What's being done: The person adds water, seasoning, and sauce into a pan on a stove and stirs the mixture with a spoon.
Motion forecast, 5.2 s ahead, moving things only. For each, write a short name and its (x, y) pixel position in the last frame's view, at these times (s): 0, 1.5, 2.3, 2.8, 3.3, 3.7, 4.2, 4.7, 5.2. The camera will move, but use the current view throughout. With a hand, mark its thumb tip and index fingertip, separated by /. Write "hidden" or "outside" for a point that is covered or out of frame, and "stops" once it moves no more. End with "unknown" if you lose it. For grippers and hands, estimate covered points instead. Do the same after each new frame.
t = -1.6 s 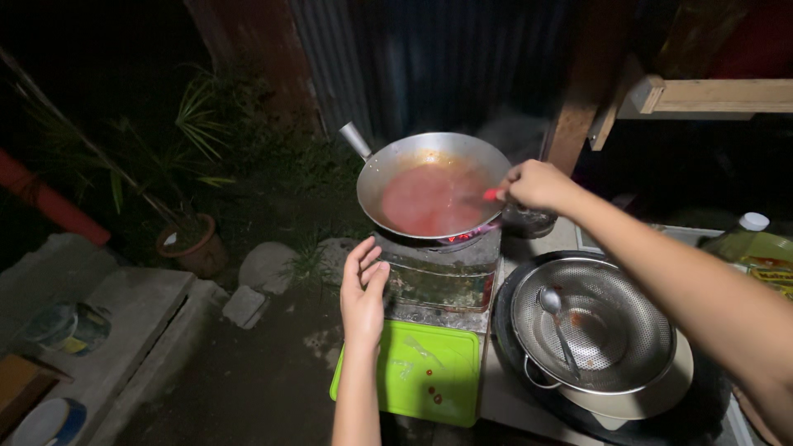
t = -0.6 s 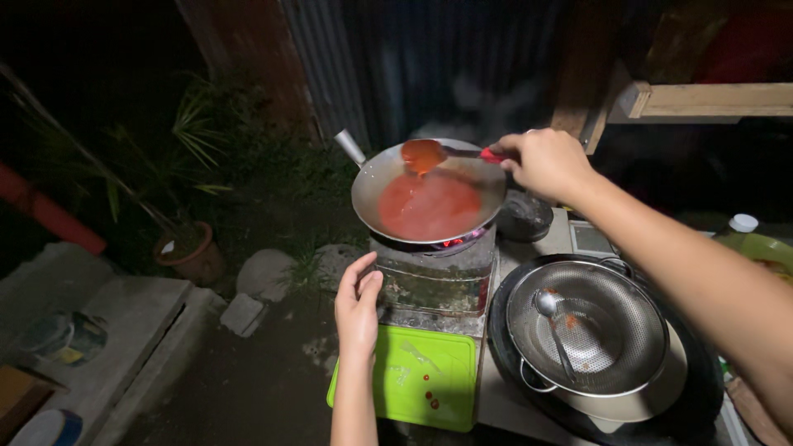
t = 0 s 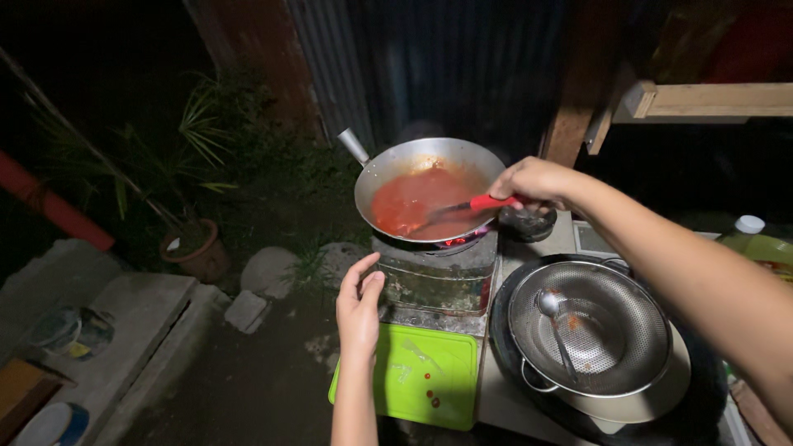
black spatula with red handle: (472, 204) (524, 196) (465, 197) (476, 203) (487, 197) (525, 159) (485, 183) (493, 165) (469, 194)
left hand: (380, 275)/(377, 256) (390, 279)/(387, 261) (371, 291)/(368, 276) (386, 286)/(383, 271) (384, 288)/(382, 275) (385, 286)/(384, 273) (383, 284)/(380, 271) stops
right hand: (501, 192)/(493, 198) (579, 194)/(534, 190) (510, 206)/(472, 192) (512, 206)/(488, 200) (534, 207)/(496, 195) (540, 173)/(541, 162) (515, 177)/(503, 179) (512, 184)/(504, 169) (500, 183)/(485, 191)

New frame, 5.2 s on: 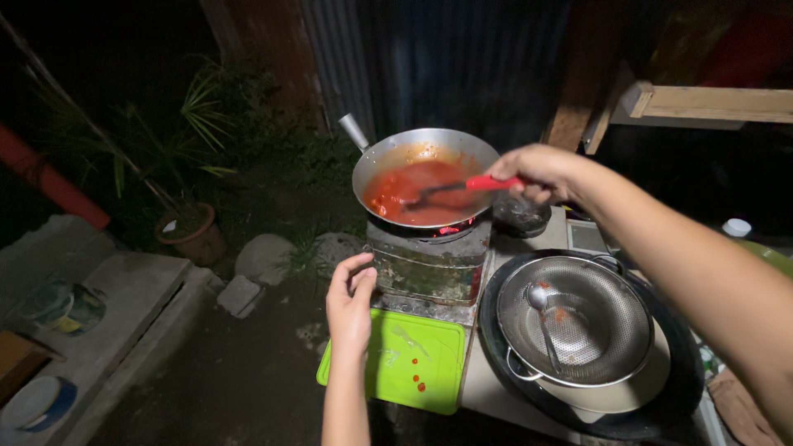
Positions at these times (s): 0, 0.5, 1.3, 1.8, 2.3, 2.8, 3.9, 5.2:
black spatula with red handle: (467, 185) (473, 151) (494, 178) (466, 175) (478, 178) (493, 178) (486, 163) (479, 161)
left hand: (373, 273)/(369, 260) (374, 275)/(371, 261) (389, 274)/(386, 261) (377, 275)/(375, 262) (372, 275)/(369, 262) (376, 272)/(373, 259) (379, 274)/(377, 261) (370, 276)/(368, 262)
right hand: (499, 175)/(484, 183) (502, 170)/(483, 153) (548, 184)/(508, 180) (498, 187)/(469, 176) (521, 197)/(484, 179) (530, 198)/(496, 184) (518, 164)/(506, 160) (506, 171)/(499, 160)

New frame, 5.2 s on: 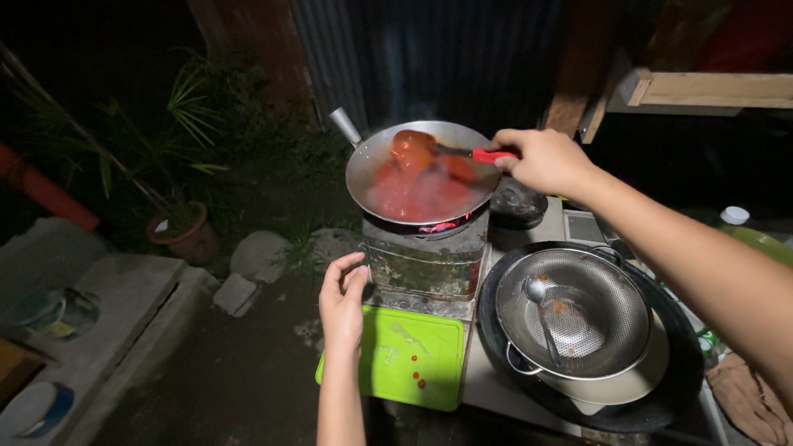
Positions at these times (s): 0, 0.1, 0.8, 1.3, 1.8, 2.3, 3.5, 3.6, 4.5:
black spatula with red handle: (472, 154) (481, 147) (466, 171) (477, 170) (477, 197) (481, 206) stops
left hand: (364, 272)/(361, 259) (362, 273)/(360, 260) (365, 275)/(361, 262) (369, 276)/(364, 263) (369, 275)/(366, 262) (377, 271)/(375, 260) (608, 296)/(673, 260) (689, 302)/(756, 237) outside
right hand: (500, 163)/(493, 152) (507, 165)/(496, 151) (500, 166)/(484, 168) (523, 190)/(492, 172) (533, 223)/(488, 201) (458, 289)/(450, 297) (767, 400)/(782, 302) (718, 363)/(718, 293) outside

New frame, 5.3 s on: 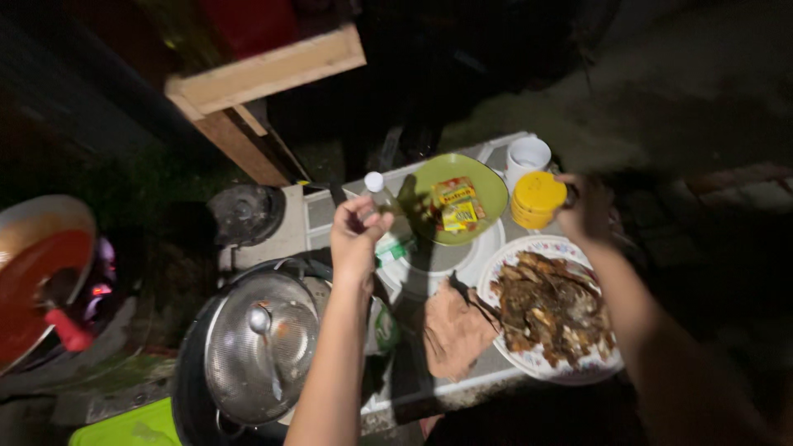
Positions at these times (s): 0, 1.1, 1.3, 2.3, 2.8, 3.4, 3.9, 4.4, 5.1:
red and yellow seasoning packet: hidden (474, 232) (327, 238) outside outside outside outside outside (518, 205)
left hand: (378, 212)/(370, 207) (453, 271)/(418, 230) (316, 265)/(313, 241) outside outside outside outside outside (407, 198)/(419, 201)
right hand: (556, 195)/(559, 186) (481, 220)/(478, 207) (307, 216)/(309, 204) outside outside outside outside outside (523, 213)/(532, 203)

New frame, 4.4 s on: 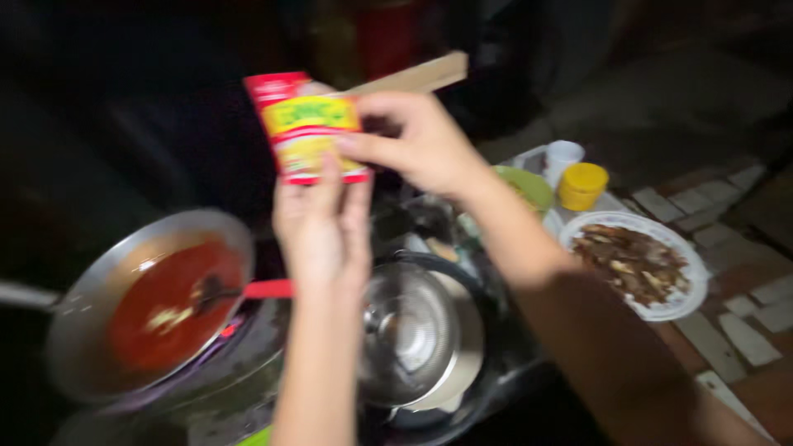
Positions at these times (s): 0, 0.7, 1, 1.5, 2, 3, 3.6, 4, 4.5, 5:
black spatula with red handle: (248, 291) (248, 291) (248, 291) (248, 291) (248, 291) (248, 291) (273, 213) (278, 203) (270, 225) (211, 232)
red and yellow seasoning packet: (310, 130) (551, 197) (552, 218) (560, 232) hidden hidden hidden hidden hidden hidden
white mug with red heart: (563, 160) (563, 160) (563, 160) (550, 160) (559, 151) (180, 225) (24, 246) (33, 260) outside outside
left hand: (322, 156)/(310, 136) (502, 173)/(508, 176) (489, 194)/(492, 195) (491, 189)/(500, 191) (494, 200)/(489, 199) (150, 249)/(91, 189) (43, 268)/outside (48, 277)/(6, 246) (61, 243)/(63, 242) (25, 271)/outside
right hand: (345, 140)/(337, 131) (561, 199)/(566, 192) (569, 211)/(565, 208) (541, 178)/(557, 165) (543, 166)/(558, 141) (255, 241)/(148, 140) (315, 213)/(305, 197) (307, 198)/(309, 180) (294, 220)/(292, 200) (233, 238)/(231, 226)

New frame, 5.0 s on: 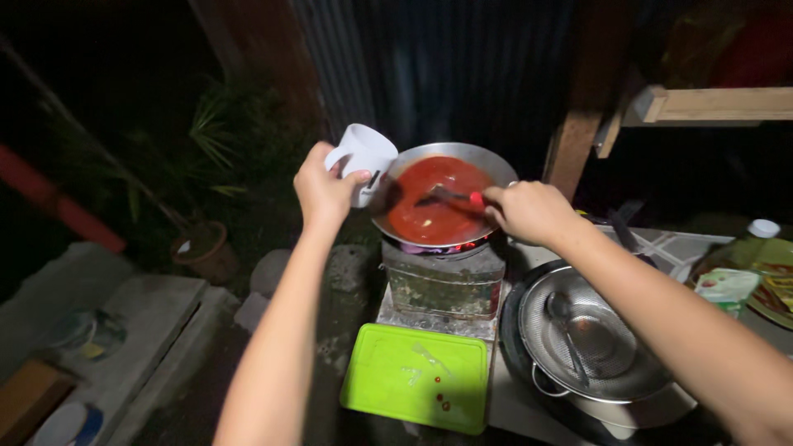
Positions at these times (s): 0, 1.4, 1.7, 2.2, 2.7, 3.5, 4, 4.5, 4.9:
black spatula with red handle: (471, 198) (475, 195) (504, 195) (484, 200) (491, 203) (487, 189) (508, 166) (479, 195) (477, 172)
white mug with red heart: (363, 162) (401, 324) (403, 320) (500, 327) (555, 313) (540, 332) stops
left hand: (366, 177)/(338, 165) (404, 354)/(371, 365) (407, 348)/(372, 362) (495, 339)/(475, 319) (556, 314)/(535, 292) (367, 247)/(340, 213) (362, 252)/(345, 225) (366, 256)/(351, 231) (375, 257)/(360, 234)
right hand: (493, 211)/(492, 200) (497, 211)/(496, 196) (525, 210)/(520, 194) (506, 212)/(502, 200) (514, 218)/(514, 203) (506, 199)/(503, 187) (516, 170)/(534, 170) (506, 184)/(509, 190) (495, 179)/(507, 170)

